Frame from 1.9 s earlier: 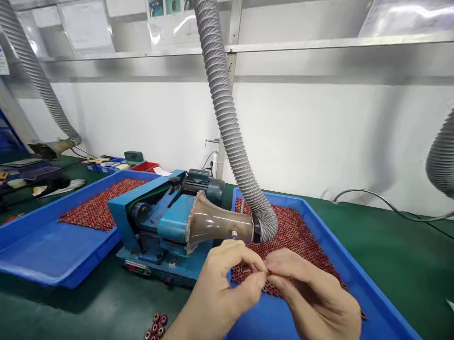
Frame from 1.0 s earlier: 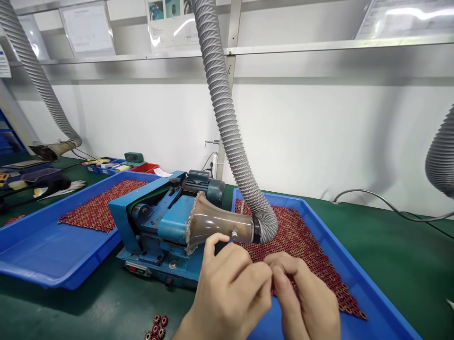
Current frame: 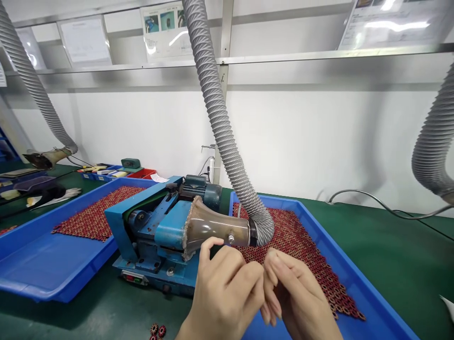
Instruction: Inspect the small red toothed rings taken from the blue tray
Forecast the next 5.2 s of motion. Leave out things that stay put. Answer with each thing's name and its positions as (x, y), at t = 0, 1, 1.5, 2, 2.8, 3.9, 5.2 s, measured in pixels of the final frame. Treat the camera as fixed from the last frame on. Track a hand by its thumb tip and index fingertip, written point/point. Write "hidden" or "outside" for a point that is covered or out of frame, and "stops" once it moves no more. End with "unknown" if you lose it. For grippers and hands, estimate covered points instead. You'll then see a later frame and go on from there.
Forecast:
small red toothed ring: hidden hidden hidden hidden (255, 269) (241, 261) (243, 262)
left hand: (247, 260)/(259, 279) (257, 255)/(257, 262) (236, 238)/(246, 253) (227, 238)/(229, 244) (231, 238)/(228, 239) (233, 253)/(239, 248) (242, 248)/(245, 255)
right hand: (266, 249)/(268, 293) (254, 262)/(255, 257) unknown

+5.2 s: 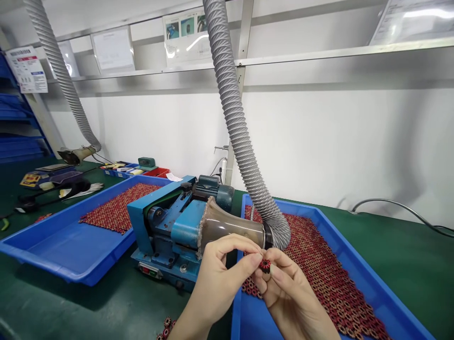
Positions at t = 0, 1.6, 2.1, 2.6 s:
small red toothed ring: (265, 266) outside outside outside
left hand: (262, 252)/(266, 260) (212, 239)/(224, 250) unknown
right hand: (268, 263)/(266, 255) (358, 321)/outside (357, 335)/outside (351, 338)/outside

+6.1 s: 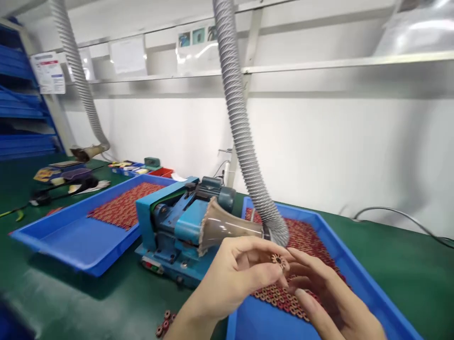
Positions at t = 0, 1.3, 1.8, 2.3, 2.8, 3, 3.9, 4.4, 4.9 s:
small red toothed ring: (279, 263) (294, 292) (290, 280) (285, 277) (279, 272) (278, 269) (284, 274) stops
left hand: (287, 270)/(288, 256) (301, 293)/(290, 287) (301, 282)/(290, 284) (296, 280)/(282, 279) (291, 277)/(280, 276) (288, 274)/(275, 268) (290, 263)/(282, 273) (289, 264)/(285, 274) (293, 275)/(293, 268)
right hand: (299, 277)/(291, 246) (321, 257)/(309, 280) (295, 267)/(288, 287) (297, 271)/(281, 264) (315, 262)/(303, 277) (286, 267)/(278, 271) (290, 258)/(285, 278) (290, 257)/(286, 274) (294, 271)/(292, 281)

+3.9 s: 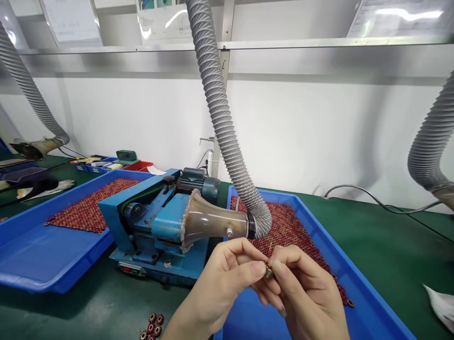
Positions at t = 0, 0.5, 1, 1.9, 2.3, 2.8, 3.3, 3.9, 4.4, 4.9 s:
small red toothed ring: (267, 271) (269, 272) (269, 271) (265, 274) (270, 274) (270, 275) (269, 272) (268, 272) (267, 270) (270, 280)
left hand: (273, 260)/(265, 266) (273, 261)/(268, 268) (277, 273)/(276, 262) (289, 298)/(266, 271) (281, 283)/(269, 271) (273, 265)/(272, 266) (274, 264)/(270, 269) (270, 261)/(267, 267) (273, 266)/(279, 258) (282, 288)/(270, 280)
right hand: (273, 255)/(269, 273) (273, 252)/(269, 270) (278, 267)/(275, 278) unknown

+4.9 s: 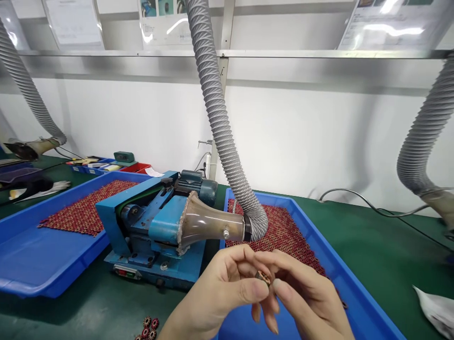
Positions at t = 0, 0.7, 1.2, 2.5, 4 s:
left hand: (274, 284)/(264, 278) (285, 292)/(260, 275) (275, 267)/(266, 272) (267, 261)/(264, 272) (263, 259)/(261, 270)
right hand: (272, 269)/(255, 265) (269, 270)/(263, 283) (274, 262)/(268, 282) (275, 261)/(266, 269) (264, 260)/(261, 287)

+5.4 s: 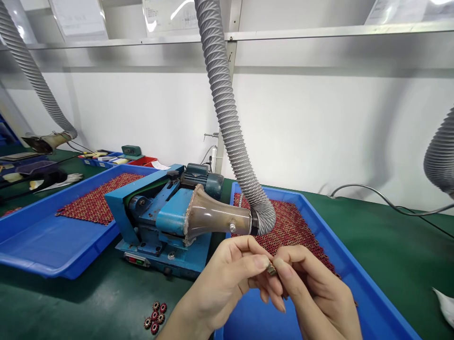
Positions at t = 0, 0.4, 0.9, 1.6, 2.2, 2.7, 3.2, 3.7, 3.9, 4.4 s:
small red toothed ring: (271, 269) (271, 270) (270, 266) (273, 275) (260, 270) (252, 267) (250, 269) (249, 271) (251, 272) hidden
left hand: (275, 254)/(267, 265) (273, 253)/(266, 266) (270, 252)/(273, 258) (285, 277)/(274, 277) (297, 273)/(282, 279) (264, 260)/(273, 275) (258, 258)/(269, 274) stops
right hand: (276, 252)/(270, 281) (275, 253)/(270, 281) (275, 253)/(269, 267) (275, 266)/(262, 256) (281, 268)/(282, 277) (282, 268)/(281, 256) (275, 266)/(268, 260) (279, 264)/(277, 271) (274, 266)/(266, 272) (272, 267)/(270, 267)

